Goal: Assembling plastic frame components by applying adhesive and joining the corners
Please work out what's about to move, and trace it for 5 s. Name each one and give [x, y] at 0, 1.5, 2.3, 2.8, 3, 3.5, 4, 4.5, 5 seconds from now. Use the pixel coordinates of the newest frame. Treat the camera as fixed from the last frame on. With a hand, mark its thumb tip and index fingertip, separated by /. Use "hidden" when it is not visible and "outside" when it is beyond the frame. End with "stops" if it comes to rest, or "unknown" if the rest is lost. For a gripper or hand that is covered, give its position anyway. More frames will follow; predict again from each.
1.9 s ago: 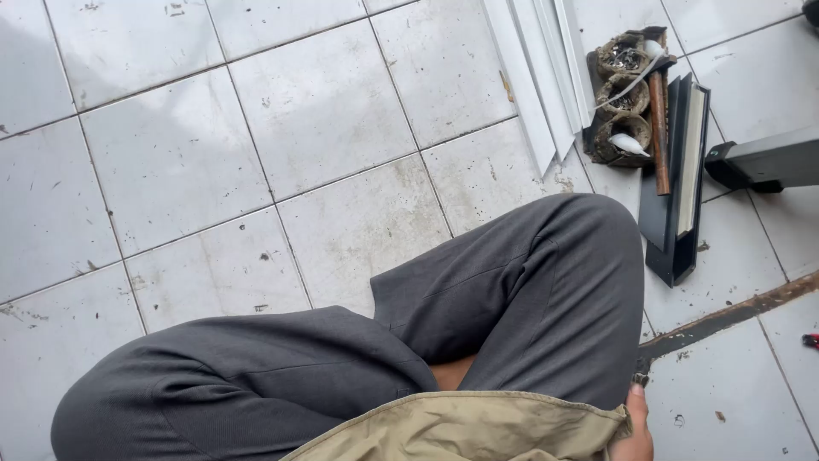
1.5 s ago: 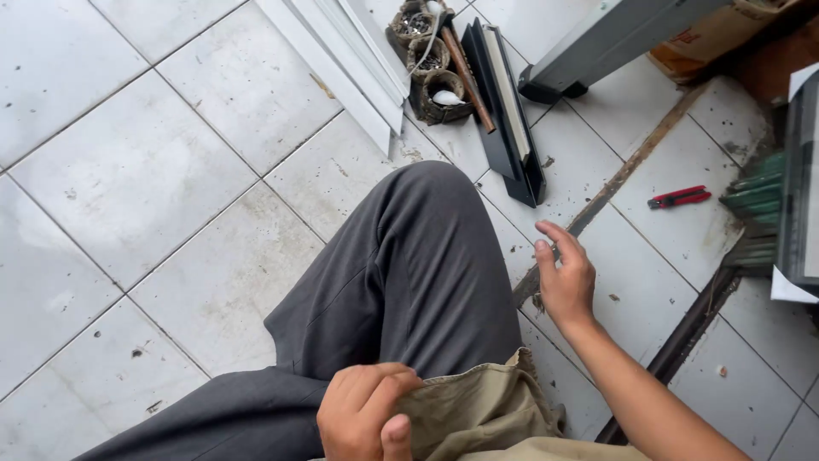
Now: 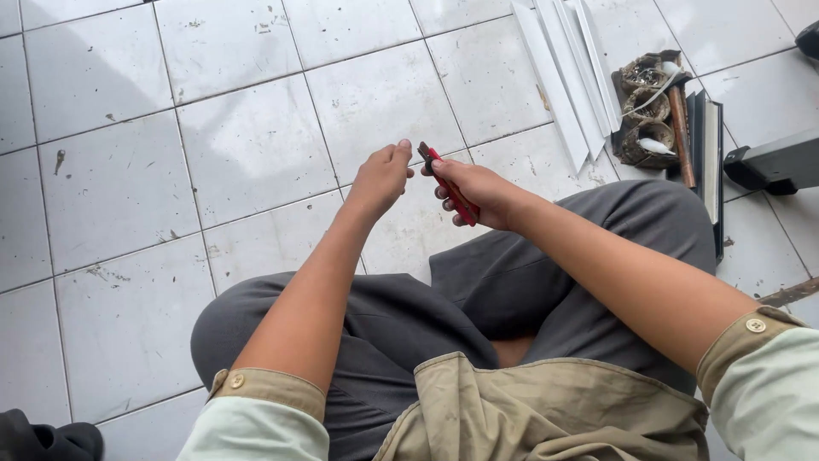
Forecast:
red utility knife: [448, 184] [428, 159] [416, 150] [422, 159] [402, 155] [419, 151] [354, 165] [355, 228] hidden
small metal blade piece: hidden hidden hidden hidden hidden hidden hidden [486, 158] [437, 173]
left hand: [404, 147]/[409, 161] [415, 132]/[424, 140] [418, 145]/[414, 146] [417, 148]/[410, 144] [395, 143]/[389, 141] [414, 141]/[410, 136] [346, 154]/[337, 150] [354, 190]/[348, 170] [368, 204]/[377, 207]
right hand: [436, 163]/[429, 173] [424, 186]/[417, 179] [423, 167]/[425, 180] [431, 192]/[415, 179] [420, 172]/[416, 182] [432, 189]/[427, 181] [471, 171]/[465, 176] [483, 164]/[480, 160] [439, 174]/[445, 175]

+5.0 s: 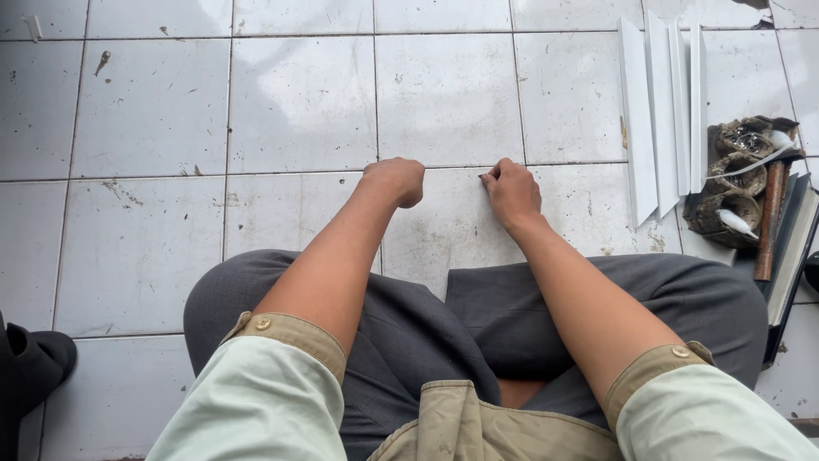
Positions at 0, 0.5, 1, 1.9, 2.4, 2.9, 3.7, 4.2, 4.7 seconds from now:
small metal blade piece: [484, 175] hidden hidden [482, 204] [479, 240] [483, 217] [417, 232] [438, 198] [458, 164]
left hand: [401, 190]/[409, 195] [401, 180]/[410, 186] [401, 182]/[410, 187] [385, 213]/[390, 212] [398, 207]/[400, 207] [409, 204]/[410, 201] [398, 195]/[404, 198] [398, 179]/[399, 184] [396, 181]/[394, 185]
right hand: [485, 177]/[491, 180] [437, 191]/[442, 199] [449, 199]/[456, 204] [482, 209]/[485, 215] [486, 232]/[490, 239] [482, 222]/[487, 229] [430, 222]/[434, 228] [423, 181]/[426, 192] [459, 165]/[461, 174]

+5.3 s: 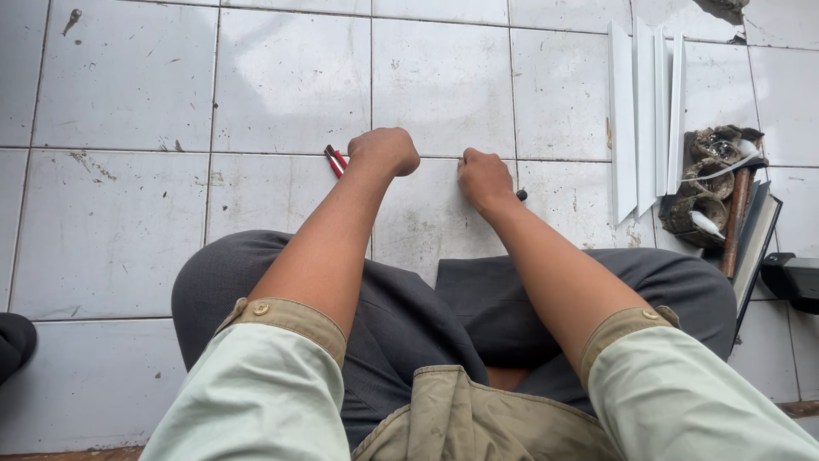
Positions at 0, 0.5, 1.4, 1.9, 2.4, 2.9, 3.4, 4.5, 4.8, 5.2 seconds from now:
small metal blade piece: [465, 153] [473, 153] [494, 159] [497, 161] [500, 162] [503, 164] [490, 181] [394, 218] [493, 171] [460, 208]
left hand: [397, 160]/[395, 164] [398, 160]/[399, 165] [402, 163]/[398, 169] [402, 166]/[401, 171] [406, 163]/[397, 168] [420, 159]/[401, 164] [419, 160]/[401, 164] [427, 160]/[408, 165] [423, 157]/[403, 162] [412, 163]/[399, 167]
right hand: [460, 162]/[462, 170] [474, 156]/[474, 166] [502, 156]/[506, 169] [505, 156]/[507, 168] [500, 171]/[506, 172] [508, 166]/[512, 169] [500, 176]/[505, 179] [411, 207]/[412, 206] [495, 173]/[497, 174] [465, 210]/[468, 209]

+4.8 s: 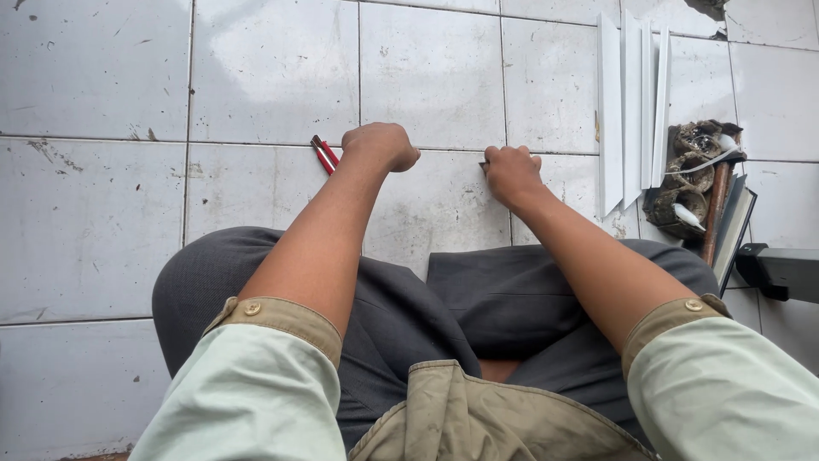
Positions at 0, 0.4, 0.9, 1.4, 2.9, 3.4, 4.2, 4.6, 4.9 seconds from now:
small metal blade piece: [484, 165] [450, 203] [403, 215] [367, 239] hidden hidden hidden hidden hidden
left hand: [413, 150]/[393, 155] [403, 157]/[389, 160] [390, 159]/[394, 165] [392, 159]/[395, 165] [385, 162]/[391, 170] stops
right hand: [486, 167]/[487, 168] [455, 204]/[458, 203] [418, 206]/[420, 204] [421, 188]/[441, 169] [371, 239]/[381, 234] [455, 188]/[461, 189] [433, 233]/[432, 228] [421, 210]/[423, 207] [400, 201]/[402, 197]

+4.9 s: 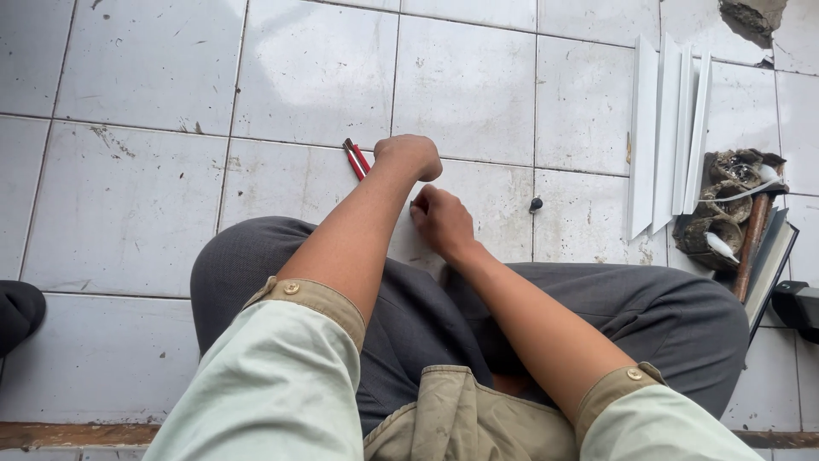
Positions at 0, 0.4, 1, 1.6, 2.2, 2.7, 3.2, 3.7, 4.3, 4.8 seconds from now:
small black knife slider: [536, 204] [536, 204] [536, 204] [536, 204] [536, 204] [536, 204] [536, 204] [536, 204] [542, 264] [533, 224]
small metal blade piece: hidden hidden [462, 155] [424, 216] [526, 171] [514, 200] [513, 205] [506, 190] [517, 235] hidden
right hand: [424, 204]/[427, 200] [420, 181]/[420, 183] [457, 163]/[462, 161] [433, 216]/[436, 213] [525, 179]/[526, 176] [519, 202]/[521, 202] [510, 212]/[514, 212] [499, 197]/[503, 199] [515, 220]/[511, 229] [462, 207]/[467, 212]

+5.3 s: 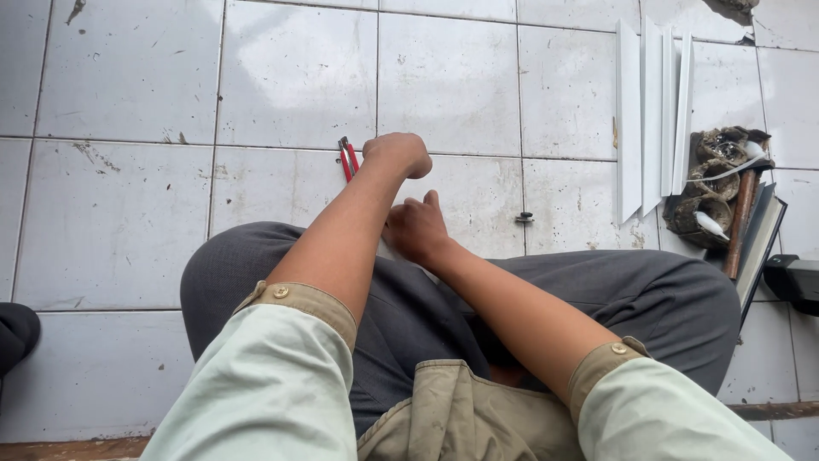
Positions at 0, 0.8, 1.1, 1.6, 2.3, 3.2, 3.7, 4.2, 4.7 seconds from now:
white mitred plastic frame strip: [630, 123] [630, 123] [630, 123] [630, 123] [630, 123] [630, 123] [637, 117] [632, 129] [552, 92]
left hand: [413, 170]/[412, 175] [420, 164]/[412, 168] [535, 158]/[527, 146] [432, 117]/[481, 120] [498, 112]/[467, 75] [483, 163]/[457, 155] [489, 187]/[464, 182] [496, 186]/[473, 180] [450, 110]/[431, 99]
right hand: [392, 220]/[402, 230] [387, 270]/[378, 228] [477, 155]/[449, 136] [478, 197]/[452, 131] [627, 126]/[592, 85] [720, 58]/[703, 52] [641, 183]/[653, 175] [623, 191]/[642, 188] [571, 179]/[592, 156]

